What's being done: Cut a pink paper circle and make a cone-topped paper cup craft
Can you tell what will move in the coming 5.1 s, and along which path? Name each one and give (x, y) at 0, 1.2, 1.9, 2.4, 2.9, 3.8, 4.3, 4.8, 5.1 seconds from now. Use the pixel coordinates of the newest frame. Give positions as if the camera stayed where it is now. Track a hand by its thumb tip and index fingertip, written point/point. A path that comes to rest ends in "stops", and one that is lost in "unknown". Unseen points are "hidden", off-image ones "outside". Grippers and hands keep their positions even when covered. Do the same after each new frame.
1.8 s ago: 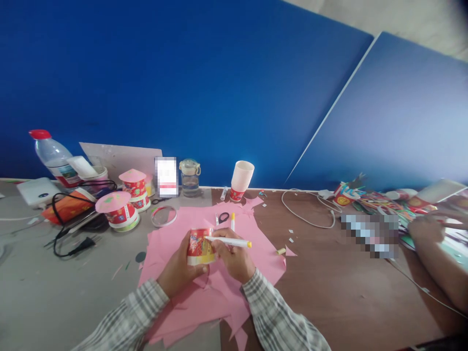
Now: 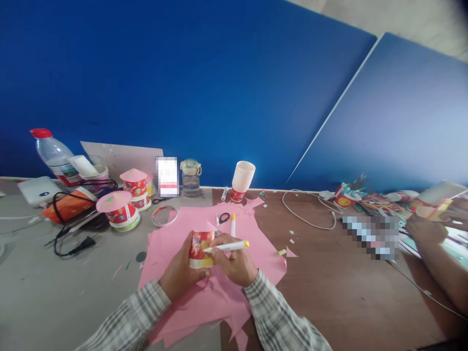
right hand: (213, 247)/(209, 250) (209, 251)/(205, 252) (208, 252)/(204, 254) (211, 251)/(207, 253) (211, 250)/(208, 252) (214, 247)/(210, 248) (215, 244)/(211, 246) (216, 241)/(212, 239) (216, 241)/(211, 239)

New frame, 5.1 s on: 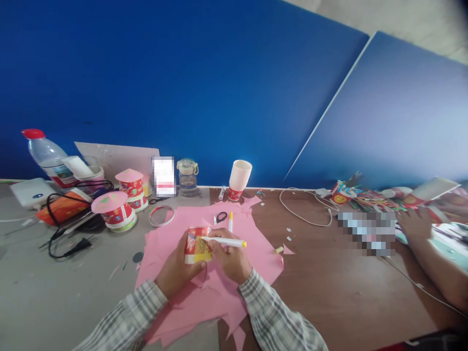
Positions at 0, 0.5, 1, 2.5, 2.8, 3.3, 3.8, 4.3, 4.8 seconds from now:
red patterned paper cup with yellow coloring: (197, 246) (196, 245) (189, 232) (187, 232) (178, 226) (183, 235) (183, 237) (187, 256) (187, 256)
white marker with yellow end: (225, 241) (233, 247) (217, 249) hidden (225, 238) (210, 253) (213, 248) (217, 245) (217, 244)
pink paper cone: hidden hidden (185, 213) (182, 214) (172, 207) (181, 215) (181, 217) (184, 239) (184, 239)
left hand: (204, 264)/(191, 228) (202, 262)/(191, 228) (187, 250)/(193, 227) (185, 249)/(190, 224) (180, 240)/(178, 220) (194, 248)/(182, 224) (194, 250)/(174, 219) (191, 264)/(173, 216) (187, 263)/(174, 217)

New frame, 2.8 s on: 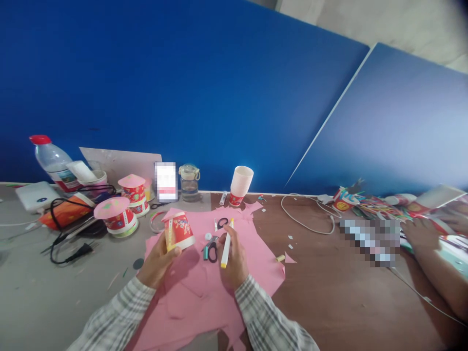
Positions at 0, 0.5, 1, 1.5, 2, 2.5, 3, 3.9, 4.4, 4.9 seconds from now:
red patterned paper cup with yellow coloring: (179, 233) (185, 242) (185, 243) (188, 264) (187, 264) hidden hidden (187, 266) stops
white marker with yellow end: (227, 246) (210, 260) (214, 256) (219, 253) (218, 252) (214, 253) (194, 254) (201, 249) (191, 255) (194, 253)
pink paper cone: (174, 214) (183, 222) (183, 223) (185, 247) (185, 246) (185, 247) (185, 248) (187, 249) (183, 251) (184, 252)
left hand: (181, 248)/(180, 227) (195, 256)/(183, 230) (195, 258)/(175, 225) (191, 272)/(175, 223) (188, 271)/(176, 223) unknown
right hand: (220, 245)/(224, 227) (207, 255)/(199, 244) (211, 254)/(208, 239) (213, 251)/(213, 236) (213, 253)/(211, 236) (213, 257)/(207, 237) (186, 257)/(184, 233) (189, 250)/(189, 229) (186, 251)/(175, 240) (185, 251)/(178, 238)

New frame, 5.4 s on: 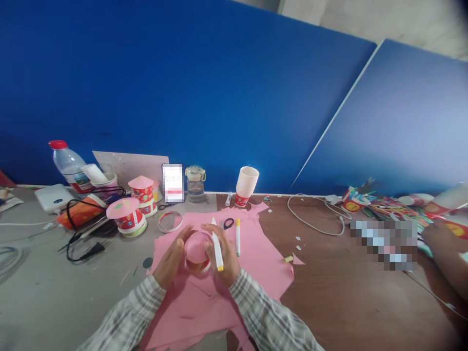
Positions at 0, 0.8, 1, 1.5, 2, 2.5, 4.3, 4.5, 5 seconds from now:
red patterned paper cup with yellow coloring: (197, 266) (197, 268) (198, 266) (196, 267) hidden hidden (196, 257) (196, 255) (195, 254)
white marker with yellow end: (217, 247) (212, 250) (221, 246) (212, 252) (210, 253) (210, 251) (214, 245) (218, 245) (238, 240)
pink paper cone: (197, 247) (196, 249) (199, 247) (196, 249) (196, 248) (196, 247) (192, 237) stops
left hand: (179, 241)/(190, 226) (190, 241)/(194, 228) stops
right hand: (206, 243)/(205, 228) (201, 247)/(199, 231) (209, 242)/(208, 225) (200, 251)/(201, 232) (200, 251)/(198, 232) (200, 250)/(198, 233) (203, 249)/(205, 229) (206, 248)/(208, 228) (232, 233)/(221, 228)

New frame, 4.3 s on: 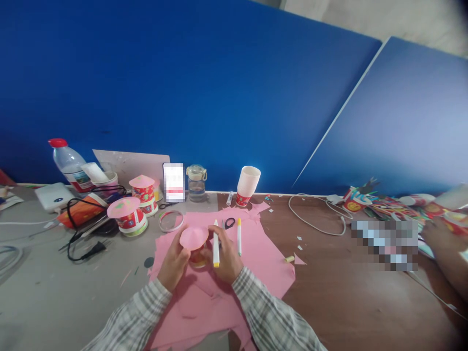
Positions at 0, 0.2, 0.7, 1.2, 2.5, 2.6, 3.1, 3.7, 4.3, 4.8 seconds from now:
white marker with yellow end: (216, 245) (219, 245) (240, 240) (234, 259) (233, 260) (235, 259) (232, 256) stops
right hand: (205, 249)/(207, 229) (207, 248)/(210, 228) (234, 233)/(223, 228) (222, 249)/(214, 242) (221, 251)/(213, 251) (223, 250)/(215, 248) stops

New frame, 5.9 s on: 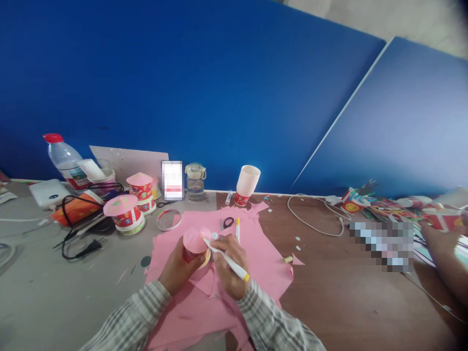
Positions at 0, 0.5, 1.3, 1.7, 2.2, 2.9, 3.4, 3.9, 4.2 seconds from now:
red patterned paper cup with yellow coloring: (195, 256) (195, 256) (198, 259) (199, 261) (194, 252) (186, 240) stops
white marker with yellow end: (228, 260) (228, 261) (233, 246) (229, 246) (216, 251) (241, 222) (242, 238) (223, 253) (243, 234)
pink paper cone: (196, 239) (196, 239) (198, 241) (202, 244) (201, 248) (228, 230) (221, 238) (204, 256) (202, 266)
left hand: (205, 257)/(198, 237) (204, 257)/(197, 237) (207, 258)/(199, 237) (208, 262)/(203, 241) (207, 267)/(206, 243) (195, 246)/(185, 224) unknown
right hand: (216, 252)/(209, 248) (216, 253)/(209, 249) (221, 241)/(223, 226) (213, 249)/(222, 224) (202, 258)/(206, 232) (242, 222)/(224, 224) (233, 226)/(220, 227) (209, 250)/(208, 234) (230, 230)/(232, 218)

